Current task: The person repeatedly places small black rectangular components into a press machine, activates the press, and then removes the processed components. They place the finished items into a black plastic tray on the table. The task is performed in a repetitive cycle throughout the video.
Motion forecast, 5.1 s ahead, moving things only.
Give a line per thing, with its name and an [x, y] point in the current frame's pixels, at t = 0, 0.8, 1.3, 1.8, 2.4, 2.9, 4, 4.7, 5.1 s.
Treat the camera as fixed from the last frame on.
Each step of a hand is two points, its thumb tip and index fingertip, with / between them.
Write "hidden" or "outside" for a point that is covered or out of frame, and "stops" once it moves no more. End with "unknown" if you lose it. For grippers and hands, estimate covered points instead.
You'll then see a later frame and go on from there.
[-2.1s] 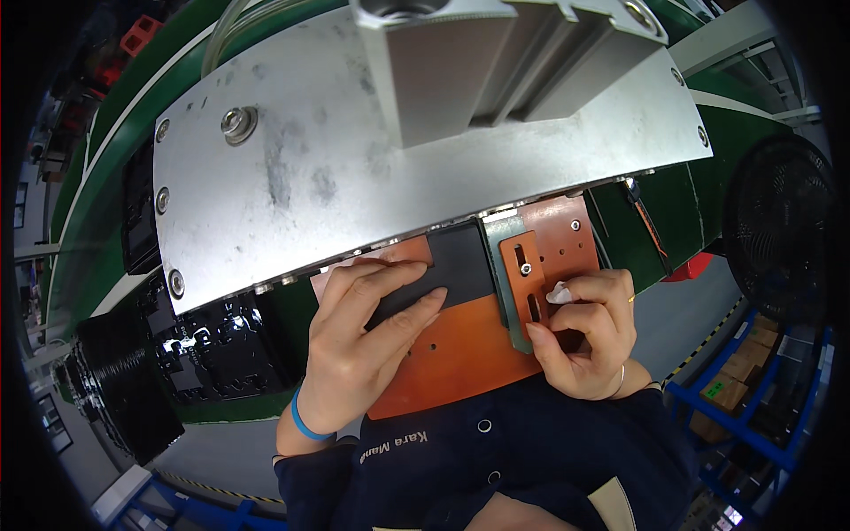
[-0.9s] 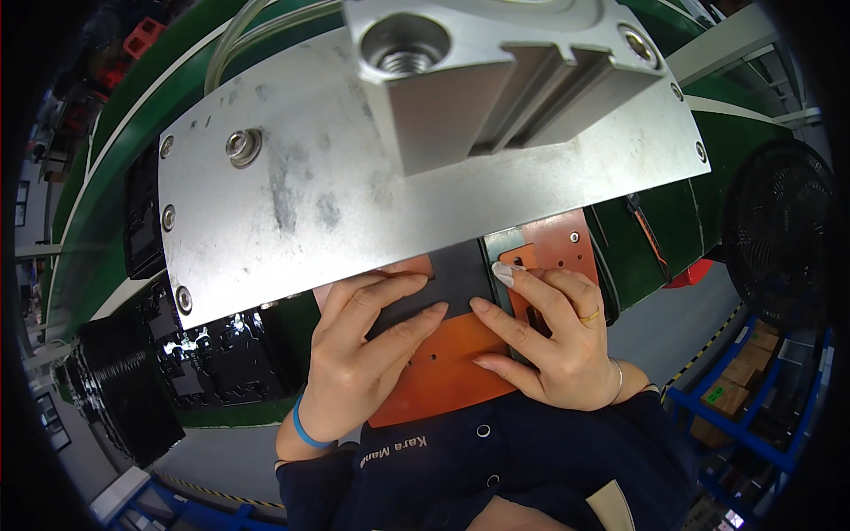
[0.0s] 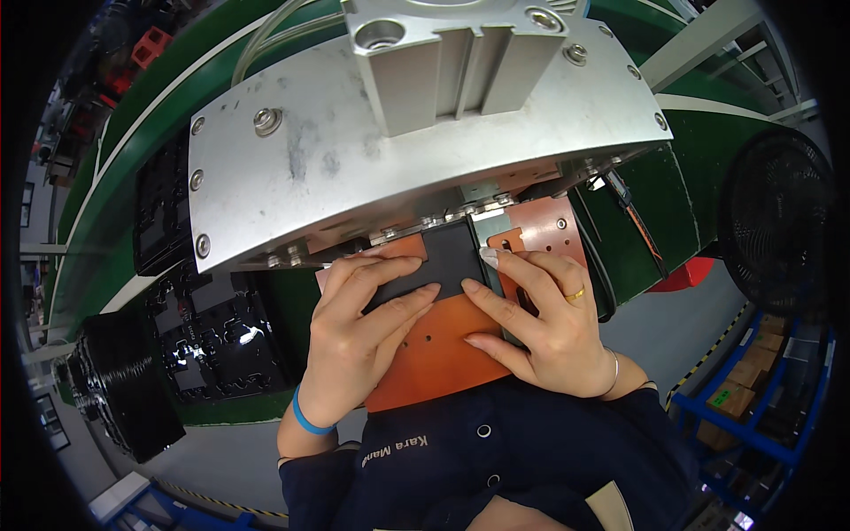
black L-shaped battery cell: [448, 265] [470, 335] [430, 402] [394, 342] [404, 349] [402, 347] [402, 348] [401, 352] [378, 363]
digital caliper: [630, 210] [630, 210] [630, 210] [624, 195] [538, 272] [530, 277] [531, 257] [528, 252] [557, 247]
left hand: [420, 311]/[432, 286] [420, 376]/[445, 356] [419, 405]/[427, 345] [402, 303]/[384, 291] [416, 307]/[396, 299] [416, 306]/[396, 298] [415, 304]/[396, 299] [419, 311]/[400, 305] [400, 330]/[384, 315]
right hand: [479, 336]/[478, 288] [481, 329]/[471, 303] [515, 343]/[506, 328] [634, 214]/[641, 204] [549, 300]/[567, 244] [544, 304]/[561, 249] [545, 289]/[566, 236] [542, 288]/[564, 235] [571, 286]/[596, 231]

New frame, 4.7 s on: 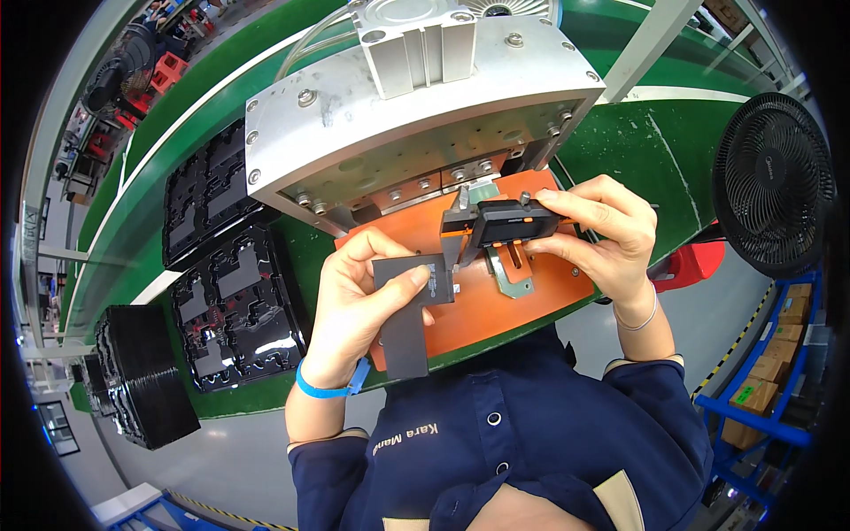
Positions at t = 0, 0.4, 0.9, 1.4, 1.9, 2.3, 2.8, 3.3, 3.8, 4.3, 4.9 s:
black L-shaped battery cell: [402, 292] [383, 300] [257, 327] [261, 339] stops
black L-shaped battery cell: [194, 304] [194, 304] [194, 304] [194, 304] [193, 298] [273, 298] [447, 280] [454, 287] stops
digital caliper: [518, 222] [543, 220] [642, 171] [633, 172] [625, 175] [610, 179] [617, 187] stops
left hand: [421, 269]/[405, 266] [404, 283]/[390, 273] [273, 333]/[259, 322] [261, 340]/[233, 322] [205, 306]/[189, 306] [284, 316]/[273, 305] [430, 310]/[416, 265] [434, 331]/[448, 303] [426, 341]/[449, 314] stops
right hand: [532, 250]/[540, 193] [559, 248]/[571, 191] [640, 190]/[649, 173] [627, 185]/[638, 171] [619, 185]/[630, 167] [604, 187]/[608, 157] [474, 274]/[476, 274] [498, 252]/[495, 231] [475, 272]/[461, 250] [484, 269]/[478, 247] [492, 268]/[470, 246]

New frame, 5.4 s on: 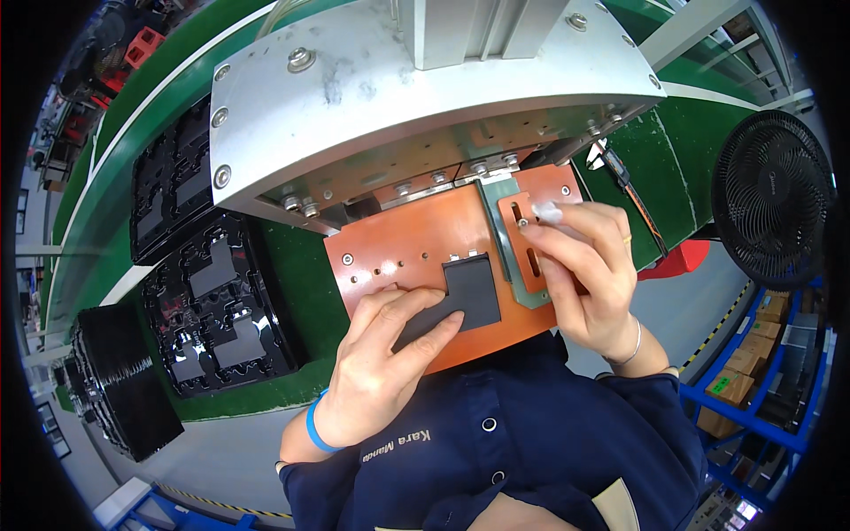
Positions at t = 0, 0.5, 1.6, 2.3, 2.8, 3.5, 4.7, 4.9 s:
black L-shaped battery cell: [467, 295] [455, 238] [455, 236] [456, 233] [456, 234] [458, 235] [381, 280] [395, 295]
digital caliper: [626, 183] [626, 183] [626, 183] [626, 183] [626, 183] [626, 183] [619, 178] [646, 179]
left hand: [424, 347]/[453, 316] [417, 289]/[440, 257] [418, 293]/[443, 255] [421, 295]/[445, 253] [419, 296]/[444, 254] [418, 294]/[447, 253] [394, 267]/[383, 240] [408, 269]/[401, 254]
right hand: [538, 261]/[525, 234] [511, 304]/[507, 269] [530, 298]/[549, 280] [495, 325]/[489, 266] [495, 326]/[488, 267] [513, 309]/[513, 236] [627, 199]/[632, 186] [649, 208]/[658, 183]

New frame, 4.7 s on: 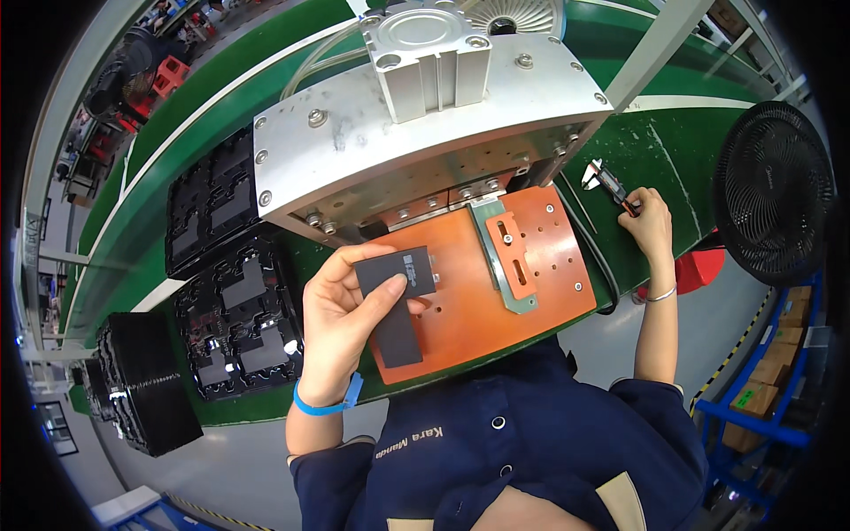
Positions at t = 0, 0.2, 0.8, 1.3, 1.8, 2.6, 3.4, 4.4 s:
black L-shaped battery cell: [389, 288] [400, 301] [421, 311] [419, 311] [417, 311] [413, 309] [189, 312] [198, 312]
digital caliper: [619, 195] [641, 192] [532, 241] [528, 242] [526, 246] [524, 259] [643, 180] [630, 187]
left hand: [401, 278]/[391, 256] [412, 280]/[406, 267] [433, 294]/[424, 284] [431, 292]/[421, 284] [430, 293]/[419, 285] [427, 289]/[416, 281] [176, 314]/[171, 303] [205, 347]/[203, 367]
right hand: [630, 215]/[634, 202] [649, 221]/[656, 195] [542, 266]/[545, 208] [539, 266]/[543, 211] [540, 267]/[542, 214] [536, 279]/[540, 228] [639, 196]/[646, 174] [640, 196]/[648, 180]

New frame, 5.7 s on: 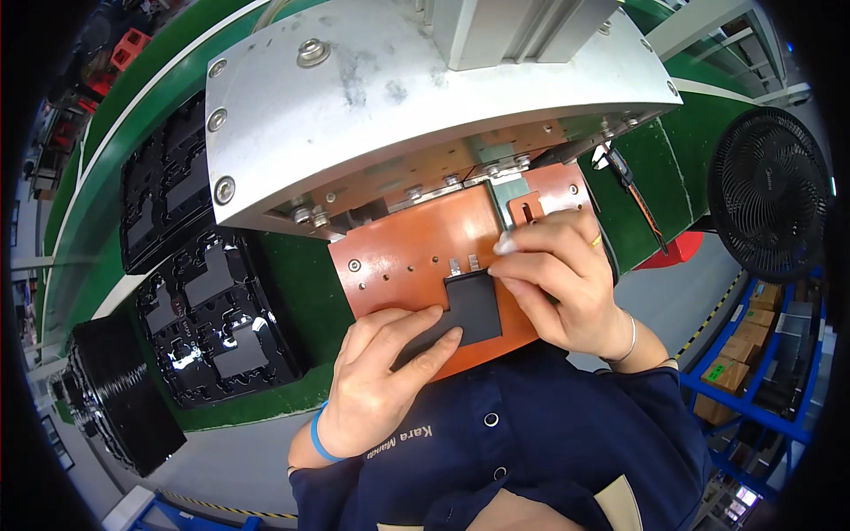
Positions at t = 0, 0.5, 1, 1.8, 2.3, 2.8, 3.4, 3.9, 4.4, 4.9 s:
black L-shaped battery cell: [469, 312] [464, 305] [460, 245] [457, 245] [456, 245] [458, 244] [457, 245] [455, 243] [458, 248] [454, 357]
left hand: [430, 365]/[453, 333] [421, 361]/[451, 322] [432, 300]/[453, 260] [424, 301]/[451, 252] [425, 301]/[454, 250] [428, 298]/[457, 250] [425, 300]/[455, 250] [428, 297]/[454, 249] [417, 307]/[460, 254] [431, 355]/[425, 262]
right hand: [501, 284]/[494, 264] [543, 257]/[544, 244] [515, 301]/[523, 271] [514, 319]/[521, 288] [532, 300]/[555, 292] [507, 323]/[512, 274] [497, 321]/[498, 265] [495, 319]/[499, 265] [526, 303]/[537, 241] [516, 344]/[507, 329]

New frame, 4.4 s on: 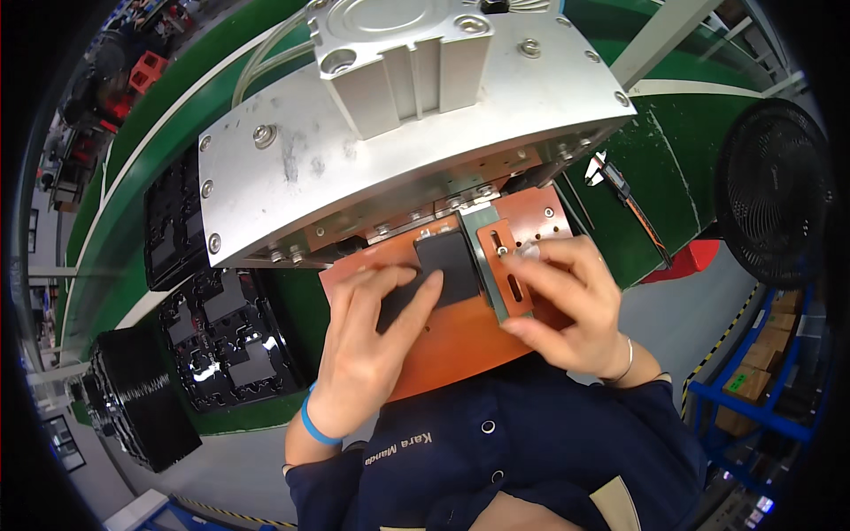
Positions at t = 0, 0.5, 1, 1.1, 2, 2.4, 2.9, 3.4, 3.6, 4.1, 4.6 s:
black L-shaped battery cell: [444, 271] [440, 378] [389, 322] [400, 311] [406, 333] [404, 331] [404, 330] [403, 332] [405, 330] [202, 365] [206, 388]
digital caliper: [626, 195] [626, 195] [626, 195] [621, 190] [527, 250] [523, 252] [527, 266] [524, 270] [523, 272] [648, 179] [626, 170]
left hand: [403, 325]/[436, 278] [395, 367]/[400, 286] [395, 315]/[379, 296] [402, 297]/[383, 290] [416, 305]/[395, 309] [415, 306]/[393, 310] [415, 306]/[391, 309] [413, 307]/[389, 309] [416, 306]/[392, 309] [214, 361]/[202, 361] [235, 369]/[211, 365]
right hand: [503, 322]/[507, 263] [482, 362]/[472, 348] [637, 209]/[641, 187] [634, 213]/[637, 195] [542, 278]/[555, 218] [539, 277]/[552, 219] [542, 289]/[556, 232] unknown

